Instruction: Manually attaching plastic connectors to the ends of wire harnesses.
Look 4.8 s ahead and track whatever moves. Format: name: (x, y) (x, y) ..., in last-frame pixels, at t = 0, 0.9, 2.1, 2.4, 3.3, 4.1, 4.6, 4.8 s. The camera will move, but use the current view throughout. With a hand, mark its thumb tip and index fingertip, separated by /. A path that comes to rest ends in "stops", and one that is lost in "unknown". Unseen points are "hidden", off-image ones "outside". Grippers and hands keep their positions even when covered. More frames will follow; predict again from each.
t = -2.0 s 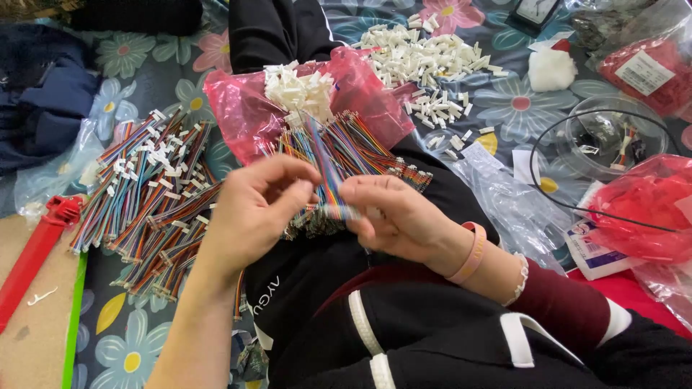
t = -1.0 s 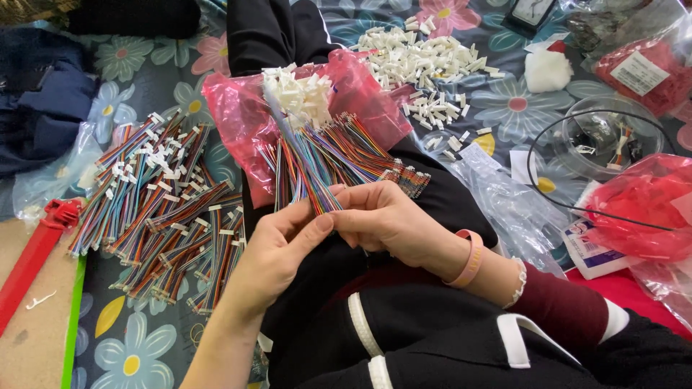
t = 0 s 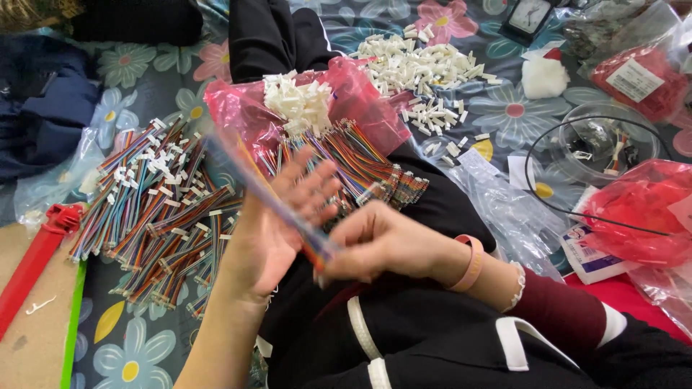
multicolored wire harness: (270, 200) (276, 189) (238, 243) (278, 276) (293, 277) stops
left hand: (258, 179)/(310, 149) (293, 191)/(302, 178) (237, 192)/(258, 188) (307, 238)/(309, 243) (325, 229)/(326, 239) (323, 226)/(325, 227) (318, 226)/(324, 225) (316, 231)/(327, 228)
right hand: (325, 266)/(321, 279) (319, 243)/(331, 252) (305, 236)/(292, 245) (315, 191)/(293, 206) (305, 198)/(299, 200) (316, 193)/(307, 212) stops

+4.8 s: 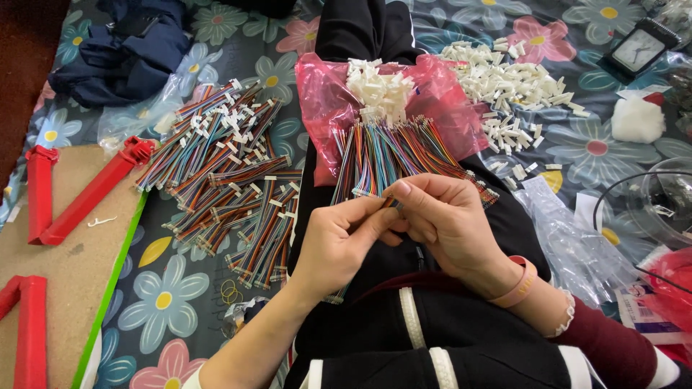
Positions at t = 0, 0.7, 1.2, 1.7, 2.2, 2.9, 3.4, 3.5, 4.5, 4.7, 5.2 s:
multicolored wire harness: (362, 246) (336, 256) (336, 259) (333, 262) (327, 256) (321, 260) (319, 260) (320, 260) (326, 257) (327, 248) (330, 251)
small white plastic connector: hidden (385, 204) (375, 218) (381, 225) (377, 231) (384, 227) stops
left hand: (396, 212)/(405, 213) (378, 230)/(386, 235) (379, 240)/(385, 242) (374, 243)/(383, 246) (374, 252)/(382, 255) (369, 250)/(371, 259) (369, 245)/(371, 254) (370, 248)/(370, 255) (370, 242)/(374, 251) (364, 241)/(371, 256) (368, 237)/(372, 260)
right hand: (400, 182)/(387, 189) (389, 206)/(368, 194) (386, 235)/(376, 223) (388, 233)/(377, 226) (385, 247)/(371, 236) (394, 235)/(382, 230) (387, 238)/(376, 228) (387, 235)/(377, 227) (382, 229)/(380, 224) stops

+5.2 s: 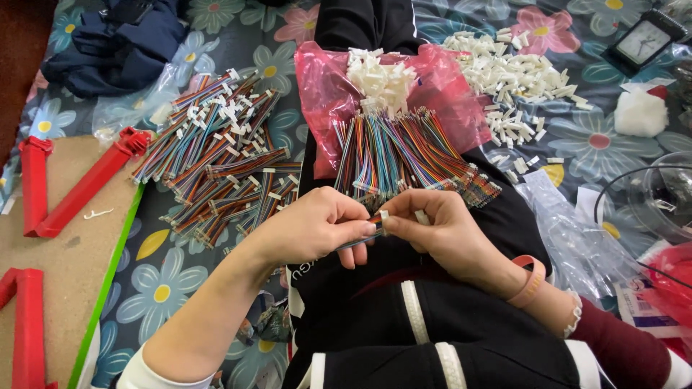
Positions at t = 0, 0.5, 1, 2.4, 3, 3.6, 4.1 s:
multicolored wire harness: (330, 244) (341, 218) (345, 212) hidden hidden hidden hidden
multicolored wire harness: hidden hidden hidden (420, 159) (420, 129) (376, 126) (361, 151)
small white plastic connector: (384, 218) (390, 198) (395, 194) hidden hidden hidden hidden
left hand: (369, 229)/(373, 253) (376, 213)/(377, 224) (377, 205)/(377, 213) (445, 190)/(430, 164) (413, 207)/(410, 182) (404, 185)/(401, 179) (378, 151)/(391, 142)
right hand: (384, 223)/(383, 220) (390, 199)/(388, 195) (396, 196)/(394, 192) (508, 132)/(486, 126) (427, 179)/(425, 205) (404, 200)/(384, 202) (391, 217)/(391, 229)

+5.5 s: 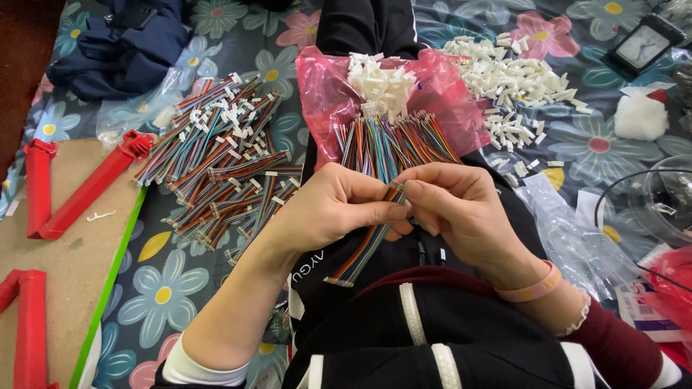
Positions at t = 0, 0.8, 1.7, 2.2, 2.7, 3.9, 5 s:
multicolored wire harness: (371, 236) (372, 237) (370, 229) (345, 224) (350, 252) (326, 244) (323, 241)
small white plastic connector: hidden hidden hidden (413, 187) hidden (383, 216) (383, 217)
left hand: (411, 216)/(412, 223) (411, 215)/(412, 215) (423, 203)/(423, 203) (386, 200)/(400, 206) (394, 235)/(402, 239) (375, 234)/(381, 243) (369, 232)/(371, 241)
right hand: (402, 188)/(390, 181) (406, 179)/(389, 178) (417, 168)/(399, 167) (411, 196)/(391, 172) (393, 207)/(381, 205) (390, 223)/(380, 215) (388, 227)/(379, 214)

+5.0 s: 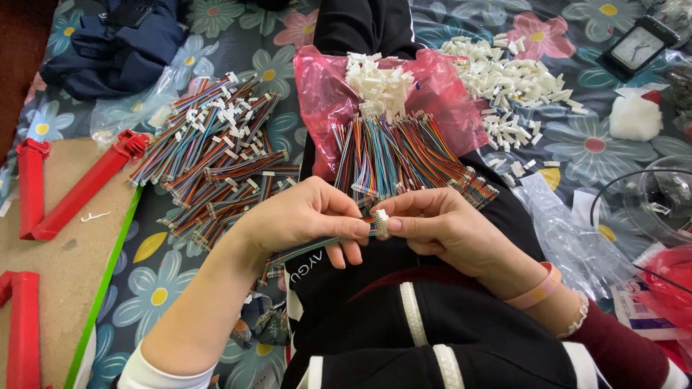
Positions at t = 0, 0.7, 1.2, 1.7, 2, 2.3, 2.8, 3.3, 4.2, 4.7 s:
multicolored wire harness: (322, 242) (322, 245) (325, 242) (324, 244) (332, 231) (338, 222) (330, 221) hidden hidden hidden
multicolored wire harness: hidden hidden hidden hidden hidden hidden hidden hidden (422, 167) (447, 167)
small white plastic connector: (382, 217) (382, 222) (381, 217) (379, 221) (384, 211) (386, 204) (368, 201) hidden hidden hidden
left hand: (368, 233)/(370, 242) (369, 236)/(372, 244) (374, 235)/(377, 242) (363, 232)/(372, 250) (372, 222)/(376, 244) (371, 214)/(366, 230) (366, 209)/(370, 224) (319, 196)/(320, 177) (370, 196)/(383, 191) (381, 205)/(390, 199)
right hand: (387, 228)/(378, 215) (383, 228)/(378, 220) (382, 224)/(381, 216) (376, 224)/(375, 220) (381, 215)/(381, 210) (383, 208)/(381, 202) (388, 211)/(381, 202) (443, 200)/(452, 186) (434, 200)/(439, 186) (503, 156)/(497, 172)

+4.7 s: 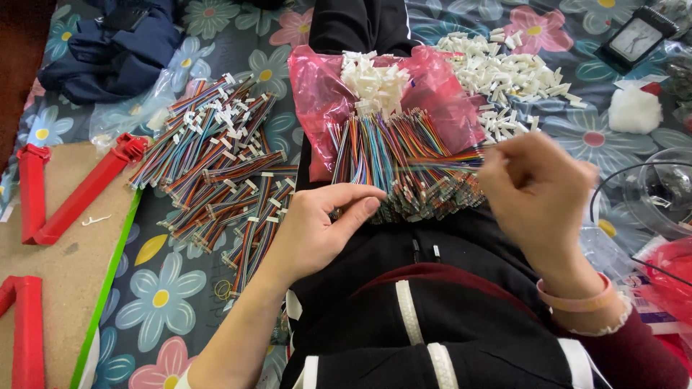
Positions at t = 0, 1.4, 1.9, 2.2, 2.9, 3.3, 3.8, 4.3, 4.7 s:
multicolored wire harness: (441, 165) (355, 159) (347, 170) (339, 188) (351, 243) (358, 239) (359, 237) (337, 225) (336, 249)
small white plastic connector: hidden hidden hidden hidden hidden hidden hidden (404, 190) (391, 201)
left hand: (375, 204)/(384, 199) (385, 180)/(392, 171) (338, 131)/(355, 133) (336, 123)/(350, 121) (397, 214)/(397, 218) (398, 203)/(399, 207) (399, 202)/(405, 202) (367, 194)/(380, 199) (377, 229)/(386, 231)
right hand: (497, 153)/(491, 169) (387, 225)/(387, 234) (383, 233)/(390, 241) (379, 223)/(373, 232) (397, 184)/(380, 185) (405, 173)/(388, 176) (405, 175)/(384, 185) (401, 201)/(381, 166) (392, 210)/(371, 179)

